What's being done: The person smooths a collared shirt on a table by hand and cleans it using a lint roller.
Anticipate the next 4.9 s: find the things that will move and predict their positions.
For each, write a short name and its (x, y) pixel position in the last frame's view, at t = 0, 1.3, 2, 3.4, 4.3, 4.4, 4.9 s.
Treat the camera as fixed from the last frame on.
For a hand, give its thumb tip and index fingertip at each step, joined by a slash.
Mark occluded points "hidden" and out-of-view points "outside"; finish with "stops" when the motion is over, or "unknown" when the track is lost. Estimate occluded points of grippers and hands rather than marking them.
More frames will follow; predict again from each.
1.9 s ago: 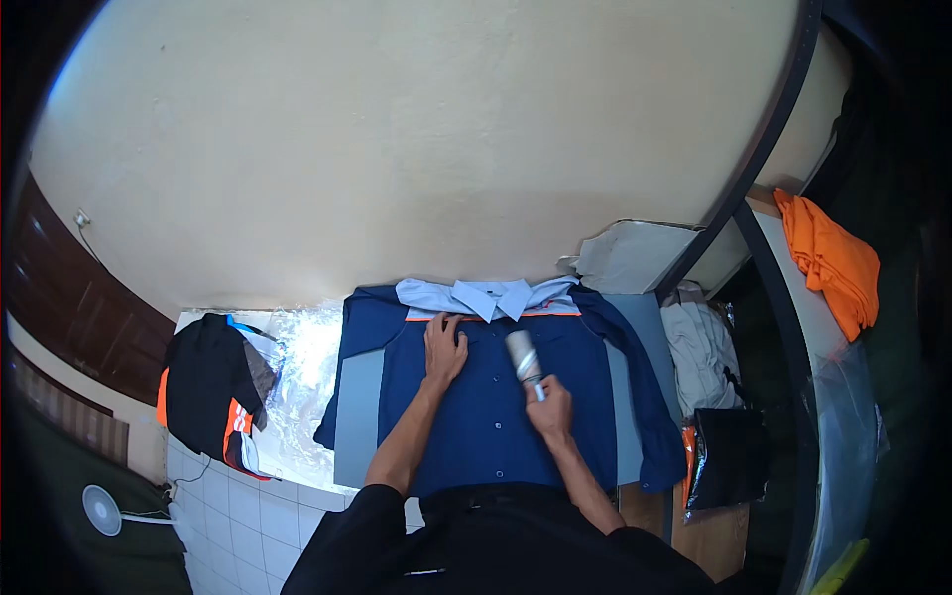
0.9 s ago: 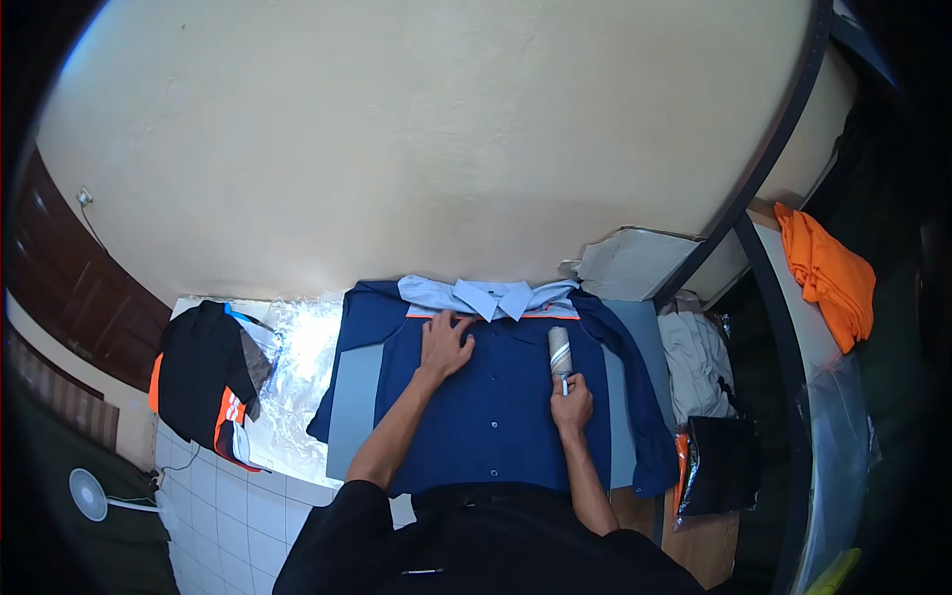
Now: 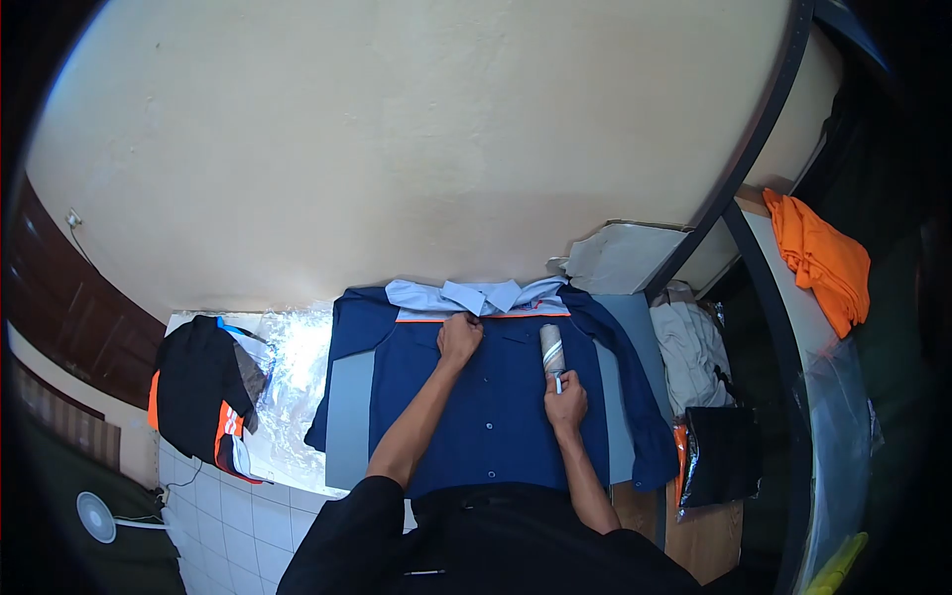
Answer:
lint roller: (553, 356) (528, 361) (504, 405) (532, 366) (612, 408) (595, 413) (598, 372)
right hand: (551, 374)/(561, 382) (531, 381)/(543, 385) (518, 426)/(526, 417) (556, 377)/(557, 368) (609, 433)/(617, 434) (599, 435)/(606, 437) (599, 393)/(606, 399)

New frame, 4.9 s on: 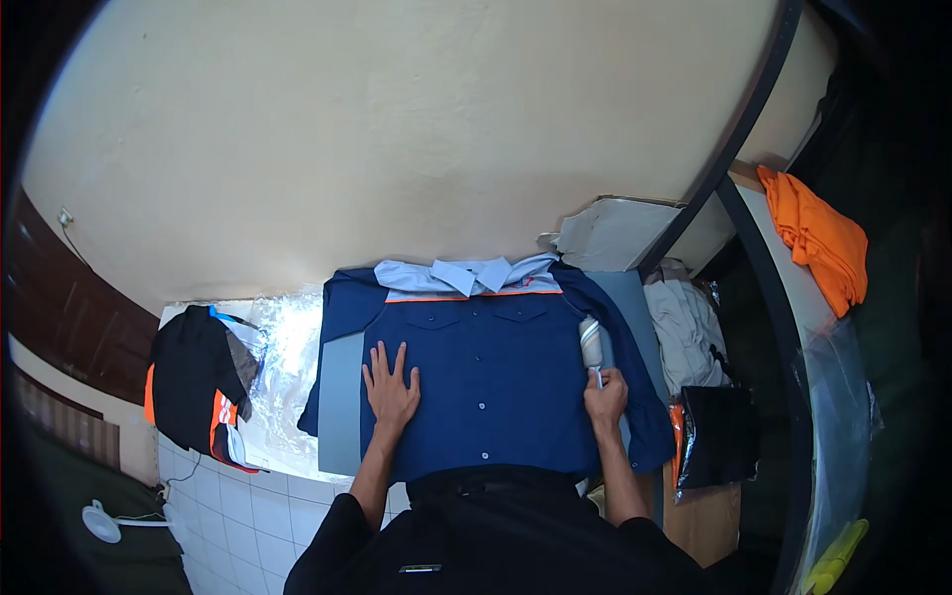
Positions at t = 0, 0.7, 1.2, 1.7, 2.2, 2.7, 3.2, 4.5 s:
lint roller: (592, 350) (559, 335) (576, 321) (428, 445) (405, 466) (387, 416) (386, 378) (552, 341)
left hand: (415, 371)/(401, 344) (398, 341)/(385, 332) (396, 343)/(384, 333) (385, 329)/(382, 321) (386, 327)/(383, 320) (391, 320)/(380, 319) (374, 307)/(387, 310) (438, 361)/(429, 335)
right hand: (593, 371)/(600, 377) (563, 358)/(573, 360) (575, 340)/(583, 347) (453, 447)/(456, 435) (432, 470)/(430, 457) (411, 428)/(414, 416) (404, 393)/(412, 384) (563, 364)/(578, 346)

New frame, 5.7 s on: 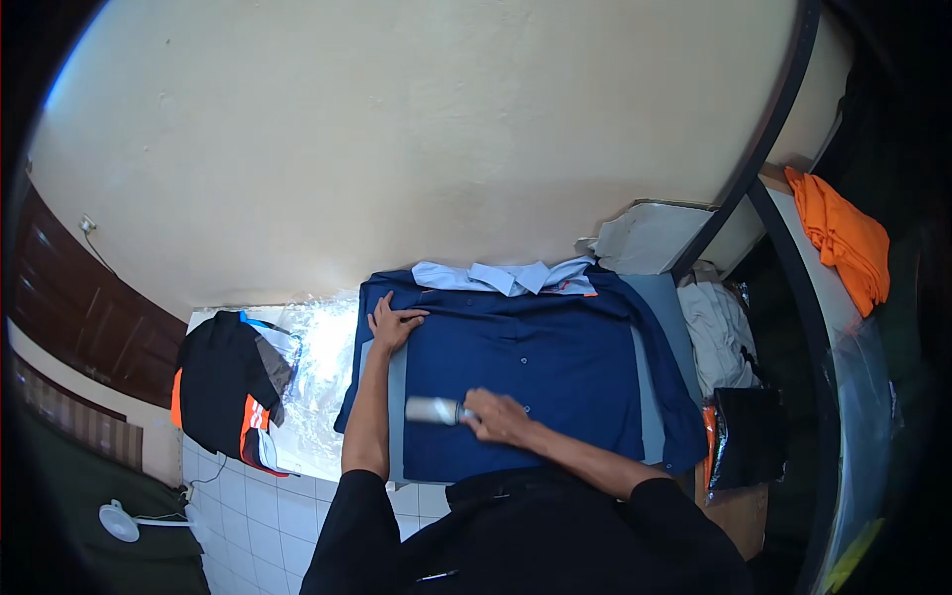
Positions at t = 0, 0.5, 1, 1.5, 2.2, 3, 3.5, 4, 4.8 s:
lint roller: (439, 412) (435, 388) (448, 389) (429, 427) (497, 393) (497, 391) (539, 358) (533, 440) (596, 340)
left hand: (423, 320)/(424, 311) (421, 320)/(424, 312) (426, 313)/(432, 304) (421, 316)/(429, 304) (472, 341)/(483, 319) (464, 325)/(471, 305) (499, 337)/(509, 318) (500, 345)/(499, 323) (544, 392)/(557, 342)
right hand: (465, 420)/(472, 412) (455, 405)/(463, 398) (471, 401)/(477, 392) (457, 433)/(458, 422) (523, 402)/(528, 393) (522, 401)/(528, 391) (559, 375)/(567, 366) (559, 445)/(564, 437) (597, 362)/(606, 370)

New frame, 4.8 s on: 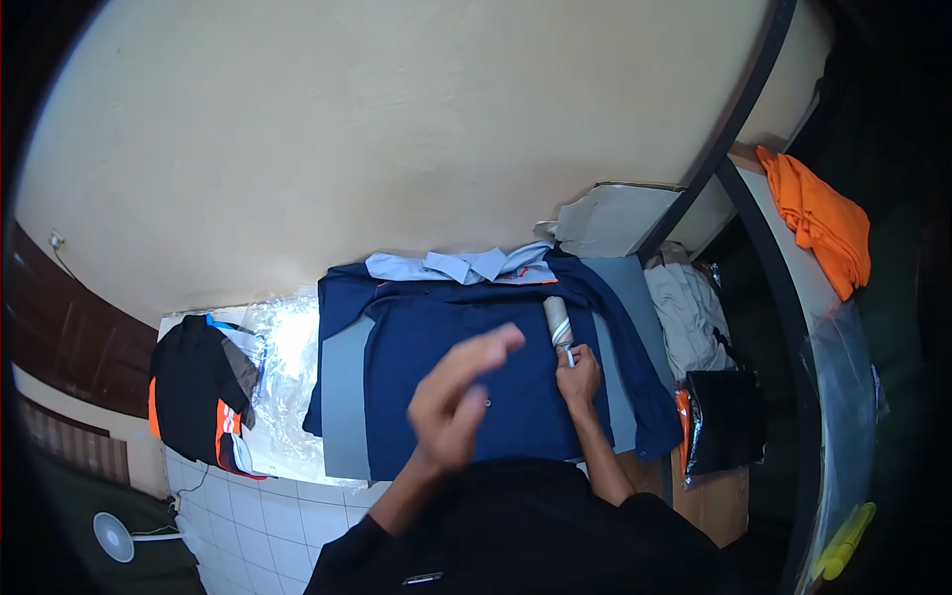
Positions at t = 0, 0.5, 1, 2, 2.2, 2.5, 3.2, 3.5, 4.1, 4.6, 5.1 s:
lint roller: (559, 327) (559, 328) (560, 328) (559, 328) (560, 328) (559, 328) (495, 352) (577, 320) (521, 351) stops
left hand: (487, 395)/(500, 340) outside outside outside/(278, 567) outside/(228, 552) (518, 357)/(467, 302) (443, 322)/(442, 336) (424, 322)/(422, 339) outside/(342, 574) outside outside
right hand: (561, 349)/(571, 358) (561, 349)/(571, 356) (561, 348)/(570, 356) (561, 348)/(571, 354) (561, 348)/(570, 354) (561, 349)/(571, 354) (511, 373)/(523, 373) (578, 340)/(587, 348) (530, 374)/(540, 378) stops

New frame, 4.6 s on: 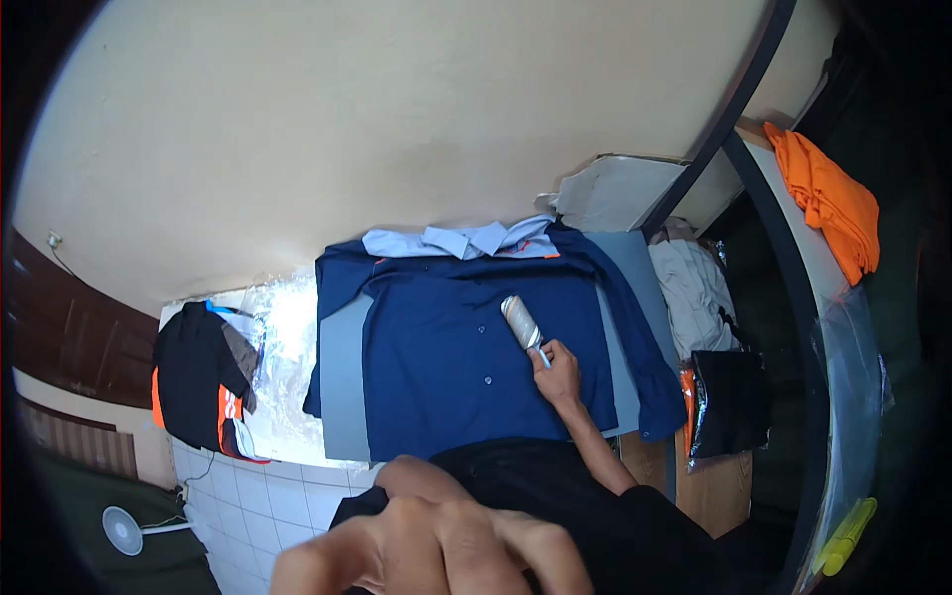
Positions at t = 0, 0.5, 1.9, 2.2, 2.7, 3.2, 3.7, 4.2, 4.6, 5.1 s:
lint roller: (524, 329) (523, 329) (524, 328) (525, 328) (526, 327) (510, 322) (502, 346) (515, 350) (576, 321) (594, 336)
left hand: outside outside outside (492, 352)/(410, 262) (473, 300)/(452, 269) (416, 298)/(413, 296) (412, 295)/(413, 310) (445, 313)/(441, 317) (450, 360)/(432, 333) (453, 364)/(425, 330)
right hand: (531, 351)/(542, 356) (531, 350)/(542, 355) (533, 350)/(543, 356) (532, 350)/(542, 356) (534, 350)/(543, 356) (522, 346)/(533, 347) (517, 367)/(530, 365) (529, 373)/(542, 372) (578, 345)/(588, 352) (588, 359)/(597, 368)

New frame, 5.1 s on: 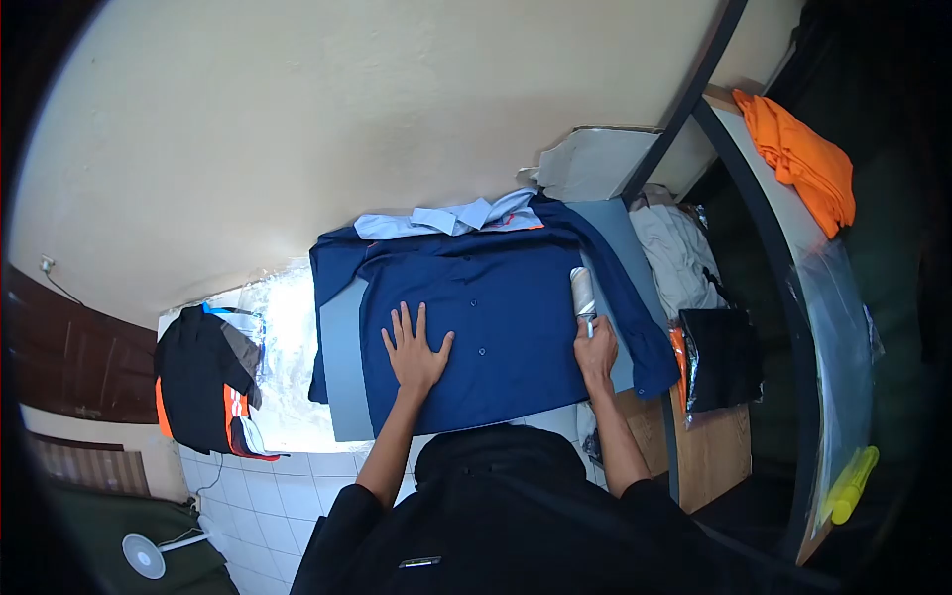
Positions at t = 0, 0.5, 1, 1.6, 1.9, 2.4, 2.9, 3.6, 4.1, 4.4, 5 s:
lint roller: (583, 299) (558, 367) (543, 402) (540, 401) (575, 388) (553, 392) (509, 400) (517, 399) (589, 388) (589, 404) (506, 394)
navy collared shirt: (474, 303) (474, 303) (474, 303) (474, 303) (474, 303) (474, 303) (474, 317) (470, 327) (463, 322) (460, 322) (453, 336)
left hand: (450, 335)/(422, 305) (456, 371)/(447, 342) unknown
right hand: (579, 321)/(588, 329) (558, 389)/(570, 394) (544, 428)/(556, 430) (543, 425)/(555, 426) (571, 411)/(580, 418) (553, 414)/(564, 421) (515, 422)/(528, 425) (526, 420)/(539, 422) (580, 412)/(579, 420) (565, 417)/(564, 428) (522, 422)/(522, 390)

